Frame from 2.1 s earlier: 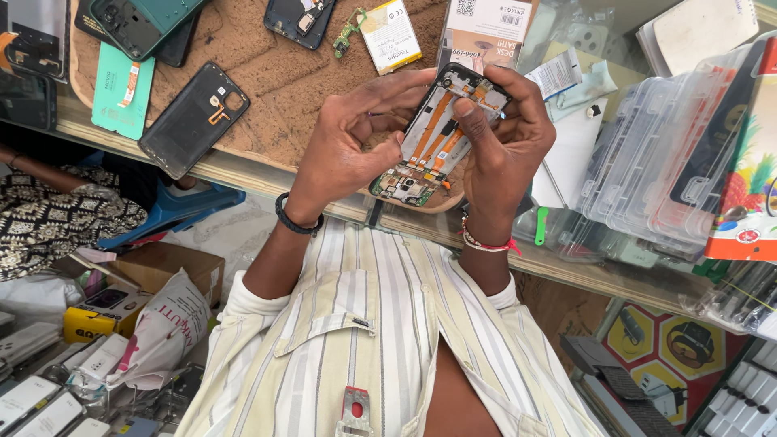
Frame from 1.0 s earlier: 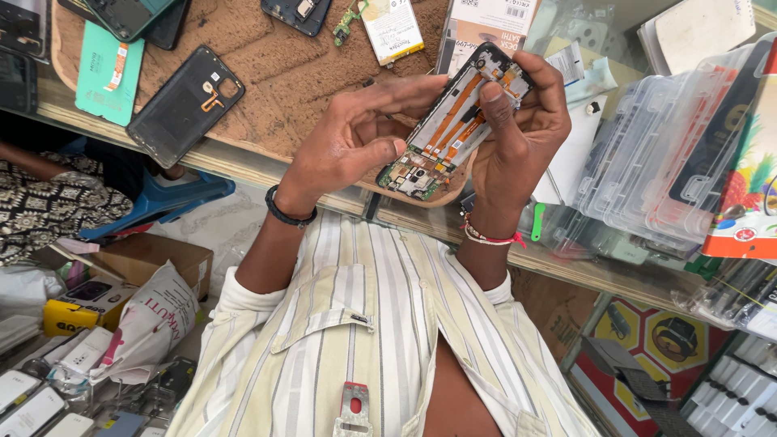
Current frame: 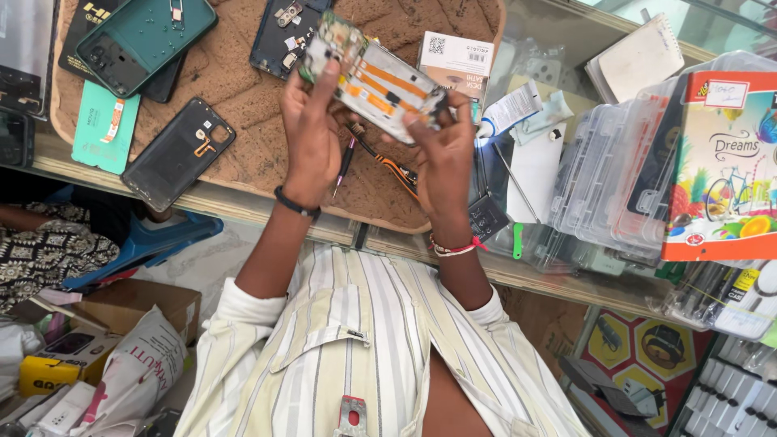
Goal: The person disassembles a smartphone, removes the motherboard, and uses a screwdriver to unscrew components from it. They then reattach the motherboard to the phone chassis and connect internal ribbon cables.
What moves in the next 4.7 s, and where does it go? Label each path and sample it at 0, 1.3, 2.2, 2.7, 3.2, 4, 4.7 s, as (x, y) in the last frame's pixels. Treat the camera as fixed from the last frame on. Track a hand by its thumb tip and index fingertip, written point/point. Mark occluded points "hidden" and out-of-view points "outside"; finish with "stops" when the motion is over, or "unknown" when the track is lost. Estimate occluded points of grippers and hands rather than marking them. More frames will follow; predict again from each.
opened phone chassis with orange ribbon cables: (370, 79) (393, 49) (385, 47) (354, 49) (350, 64) (306, 35) (294, 8)
left hand: (330, 67)/(335, 59) (380, 16)/(423, 16) (372, 15)/(419, 15) (331, 7)/(387, 1) (294, 11)/(375, 21) outside outside
right hand: (410, 117)/(433, 89) (422, 109)/(414, 92) (410, 115)/(403, 96) (397, 123)/(395, 101) (415, 129)/(410, 117) (387, 119)/(387, 108) (381, 105)/(351, 84)

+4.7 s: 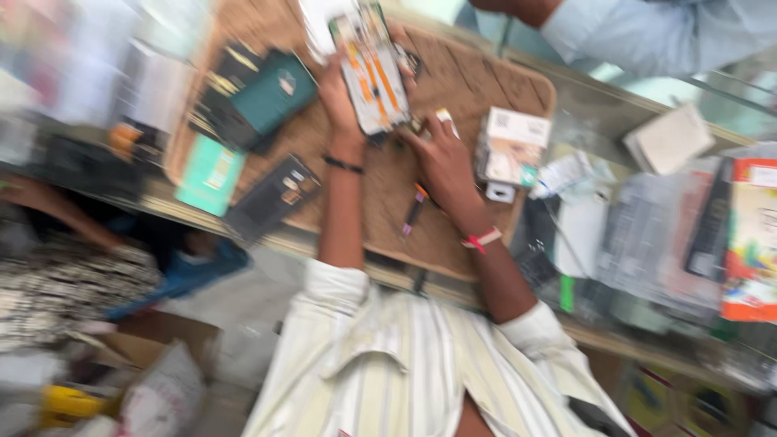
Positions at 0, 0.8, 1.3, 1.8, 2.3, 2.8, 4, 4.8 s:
opened phone chassis with orange ribbon cables: (368, 70) (332, 178) (338, 183) (380, 169) stops
small green circuit board: hidden hidden (411, 152) (402, 164) (312, 156) (334, 161) (334, 153) (332, 185)
orange and black toothbrush: (433, 214) (433, 214) (433, 214) (433, 214) (416, 189) (435, 184) (427, 212) (435, 185)
left hand: (333, 45)/(389, 32) (330, 150)/(320, 144) (331, 163)/(305, 141) (398, 169)/(399, 159) (312, 158)/(311, 163) (334, 162)/(333, 164) (335, 158)/(333, 158) (324, 179)/(327, 172)
right hand: (424, 151)/(399, 131) (405, 163)/(395, 149) (423, 163)/(409, 143) (408, 176)/(416, 160) (418, 197)/(419, 185) (436, 190)/(432, 162) (410, 209)/(418, 184) (420, 169)/(423, 153)

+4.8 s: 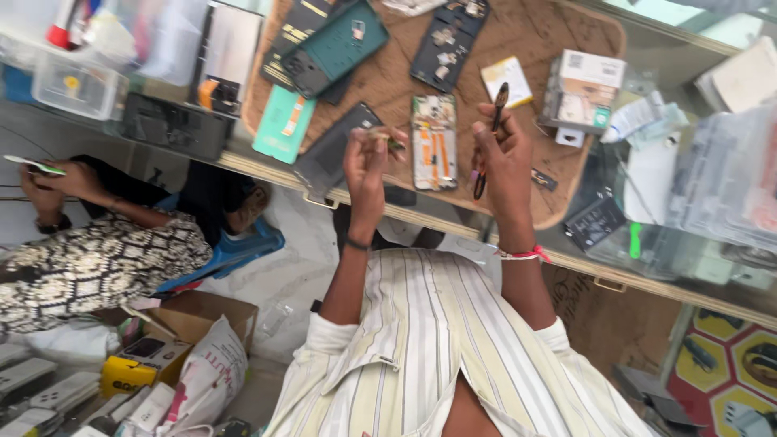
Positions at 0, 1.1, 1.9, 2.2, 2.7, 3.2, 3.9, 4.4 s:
small green circuit board: (388, 141) outside outside outside outside outside (394, 65) (458, 146)
orange and black toothbrush: (492, 136) hidden outside outside outside outside (460, 107) (505, 173)
left hand: (381, 135)/(383, 129) outside outside outside outside outside (391, 78)/(399, 63) (467, 155)/(463, 132)
right hand: (475, 123)/(477, 107) outside outside outside outside outside (461, 108)/(447, 95) (497, 173)/(499, 159)

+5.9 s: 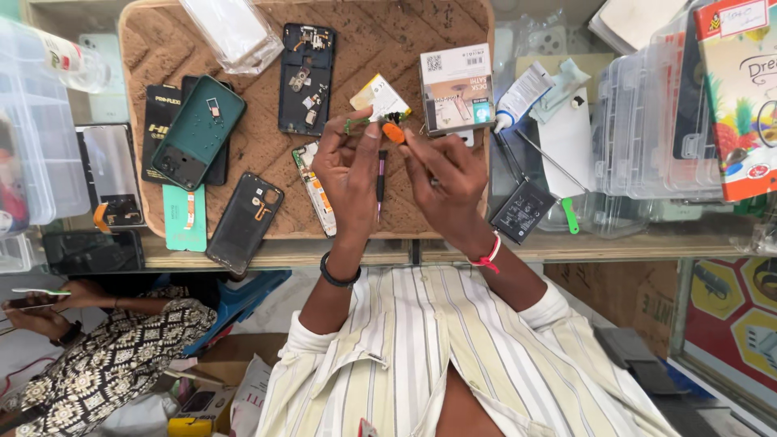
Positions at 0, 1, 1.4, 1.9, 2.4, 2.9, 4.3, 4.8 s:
small green circuit board: (370, 121) (344, 134) (322, 154) (337, 160) (361, 167) (311, 166) (329, 181) (347, 185)
orange and black toothbrush: (415, 152) (429, 141) (387, 179) (409, 170) (434, 181) (435, 250) (402, 219) (377, 200)
left hand: (376, 130)/(372, 113) (346, 144)/(343, 127) (334, 161)/(334, 140) (334, 165)/(320, 132) (358, 187)/(354, 142) (304, 189)/(307, 132) (340, 202)/(324, 152) (353, 199)/(340, 153)
right hand: (406, 150)/(409, 131) (414, 140)/(417, 122) (378, 177)/(374, 161) (392, 168)/(396, 151) (386, 172)/(385, 161) (401, 271)/(398, 279) (405, 226)/(394, 203) (392, 217)/(382, 190)

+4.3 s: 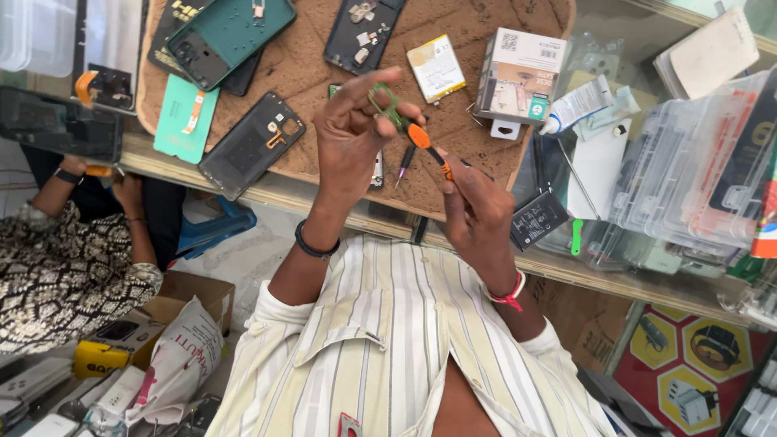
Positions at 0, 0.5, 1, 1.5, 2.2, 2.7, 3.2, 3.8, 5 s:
small green circuit board: (388, 107) (403, 118) (401, 118) (368, 134) (341, 161) (294, 132) (269, 148) (298, 143) (361, 169)
orange and black toothbrush: (444, 169) (427, 141) (428, 150) (434, 204) (411, 226) (377, 197) (340, 212) (379, 221) (426, 239)
left hand: (395, 131)/(391, 76) (406, 132)/(404, 83) (394, 131)/(400, 80) (374, 164)/(376, 106) (349, 176)/(342, 131) (290, 149)/(292, 98) (264, 168)/(274, 117) (295, 160)/(304, 110) (363, 188)/(368, 143)
right hand: (444, 177)/(442, 149) (435, 164)/(439, 130) (426, 162)/(436, 136) (435, 213)/(442, 193) (411, 238)/(414, 220) (372, 206)/(380, 187) (334, 222)/(341, 203) (375, 228)/(383, 210) (424, 239)/(429, 222)

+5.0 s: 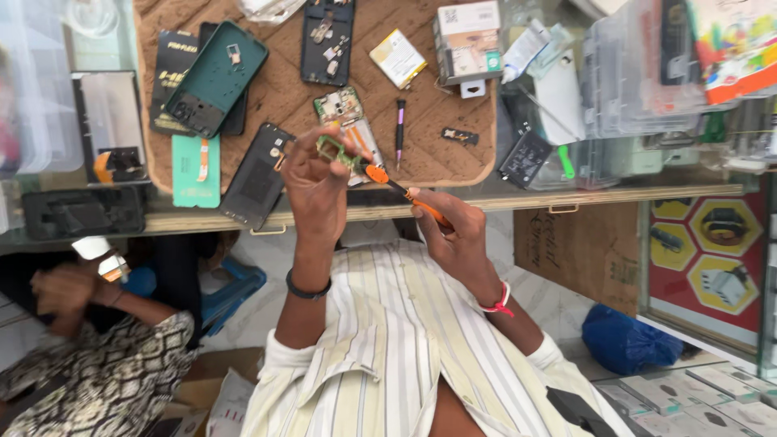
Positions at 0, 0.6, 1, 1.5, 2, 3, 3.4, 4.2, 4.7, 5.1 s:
small green circuit board: (340, 153) (338, 169) (327, 166) (373, 173) (368, 172) (356, 157) (352, 153) (357, 158) (351, 152) (358, 159)
orange and black toothbrush: (416, 204) (403, 215) (397, 215) (421, 181) (402, 195) (406, 204) (393, 216) (398, 204) (400, 214) (408, 193)
left hand: (346, 166)/(339, 130) (349, 189)/(346, 144) (340, 183)/(330, 140) (392, 180)/(379, 162) (361, 180)/(370, 148) (355, 165)/(360, 135) (350, 163)/(356, 129) stops
right hand: (414, 206)/(414, 187) (400, 218)/(401, 200) (400, 221)/(399, 203) (401, 190)/(405, 185) (408, 208)/(407, 170) (412, 221)/(405, 188) (402, 225)/(394, 196) (408, 220)/(402, 190) (404, 219)/(399, 192) (412, 206)/(408, 177)

